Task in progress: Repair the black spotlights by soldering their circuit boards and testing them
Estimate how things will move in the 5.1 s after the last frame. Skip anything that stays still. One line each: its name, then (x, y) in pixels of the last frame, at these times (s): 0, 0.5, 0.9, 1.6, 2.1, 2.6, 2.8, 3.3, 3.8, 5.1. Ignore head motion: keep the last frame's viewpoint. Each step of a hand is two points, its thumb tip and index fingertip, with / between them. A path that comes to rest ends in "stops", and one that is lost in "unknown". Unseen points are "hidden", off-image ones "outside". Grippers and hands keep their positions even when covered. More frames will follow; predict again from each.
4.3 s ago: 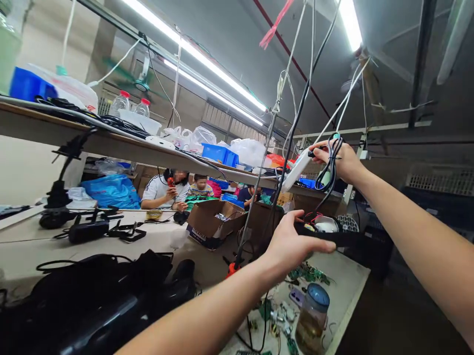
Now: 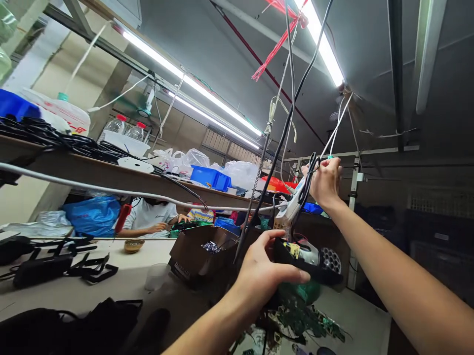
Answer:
black spotlight with power cord: (307, 261) (293, 260) (299, 235) (298, 243) (294, 221) stops
white power strip: hidden (294, 195) (296, 195) (291, 198) (291, 198) (283, 193) (281, 192) (283, 190) (278, 193) (283, 187)
left hand: (307, 276)/(288, 234) (302, 277)/(274, 239) (302, 245)/(282, 225) (269, 218)/(280, 230) (276, 199)/(287, 208) unknown

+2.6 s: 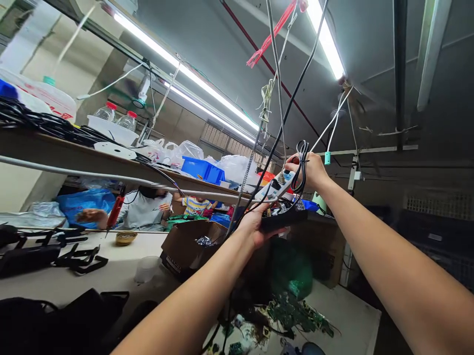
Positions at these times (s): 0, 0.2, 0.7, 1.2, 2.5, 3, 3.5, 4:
white power strip: (275, 187) (273, 186) (275, 184) (270, 188) (276, 181) (269, 178) (269, 186) hidden
right hand: (284, 166)/(287, 168) (279, 164)/(285, 167) (284, 162)/(289, 165) (280, 168)/(285, 170) (289, 159)/(285, 167) (279, 153)/(276, 165) (281, 154)/(279, 163) unknown

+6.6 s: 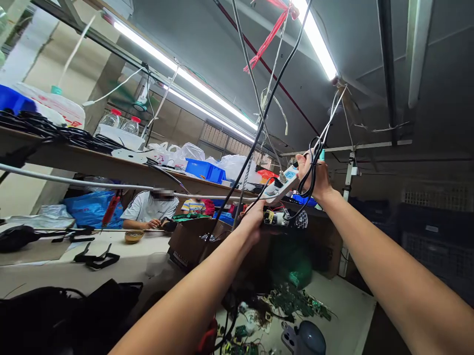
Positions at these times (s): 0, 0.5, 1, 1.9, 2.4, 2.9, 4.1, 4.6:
black spotlight with power cord: (285, 218) outside hidden hidden hidden hidden hidden hidden
left hand: (270, 196)/(278, 202) (277, 281)/(288, 303) unknown

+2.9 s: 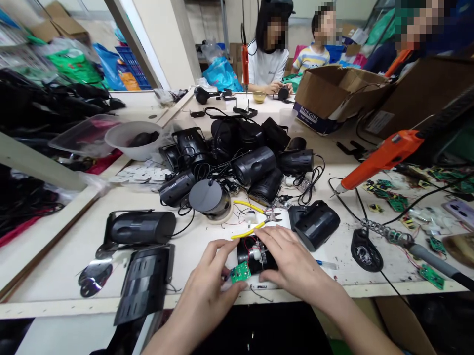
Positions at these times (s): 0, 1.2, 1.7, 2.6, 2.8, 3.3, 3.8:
open black spotlight housing with lens: (257, 253) (258, 253) (260, 256) (266, 259) (263, 258) (259, 262) (259, 259)
small green circuit board: (240, 273) (233, 274) (243, 258) (239, 274) (238, 279) (225, 293) (225, 293)
white LED module with black disc: (259, 253) (260, 252) (260, 251) (260, 261) (259, 258) (251, 263) (250, 260)
left hand: (238, 277)/(241, 241) (224, 270)/(229, 260) (249, 253)/(254, 244) (255, 265)/(255, 263) (258, 272)/(257, 260) (239, 266)/(238, 274) (241, 265)/(235, 275)
right hand: (261, 275)/(254, 231) (263, 272)/(253, 233) (261, 274)/(252, 236) (283, 270)/(265, 230) (284, 270)/(265, 231) (273, 288)/(264, 233) (273, 279)/(259, 233)

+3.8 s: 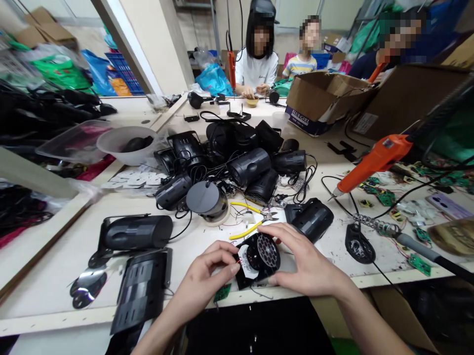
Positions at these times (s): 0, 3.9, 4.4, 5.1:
white LED module with black disc: (249, 260) (262, 258) stops

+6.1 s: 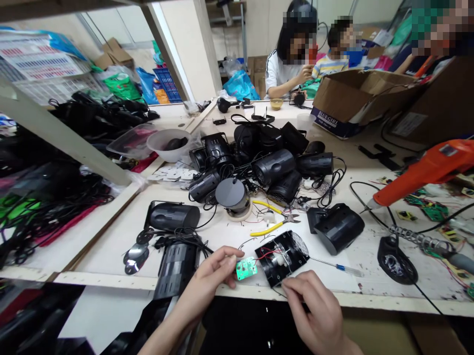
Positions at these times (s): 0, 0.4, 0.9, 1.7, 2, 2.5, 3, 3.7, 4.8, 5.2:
white LED module with black disc: (282, 257) (282, 257) (282, 257) (281, 255) (283, 254) (278, 256) (278, 257) (272, 256) stops
left hand: (237, 256)/(242, 258) (237, 258)/(243, 262) (240, 261)/(244, 265) (259, 271)/(256, 250) (291, 269)/(282, 239) (281, 267)/(278, 236) (283, 268)/(282, 240) (271, 271)/(263, 244) (275, 271)/(263, 249) (274, 272)/(264, 251)
right hand: (293, 286)/(283, 286) (293, 289)/(284, 292) (291, 289)/(282, 292) (297, 270)/(299, 231) (295, 269)/(298, 230) (292, 272)/(285, 224) (300, 265)/(282, 223) (287, 278)/(274, 225) stops

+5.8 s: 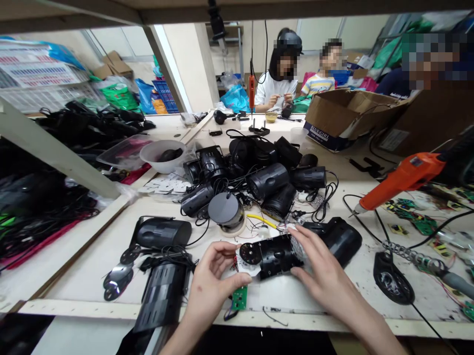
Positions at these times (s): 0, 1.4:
white LED module with black disc: (249, 257) (273, 263)
left hand: (250, 274)/(233, 251) (249, 282)/(251, 272)
right hand: (299, 262)/(289, 231) (284, 263)/(286, 272)

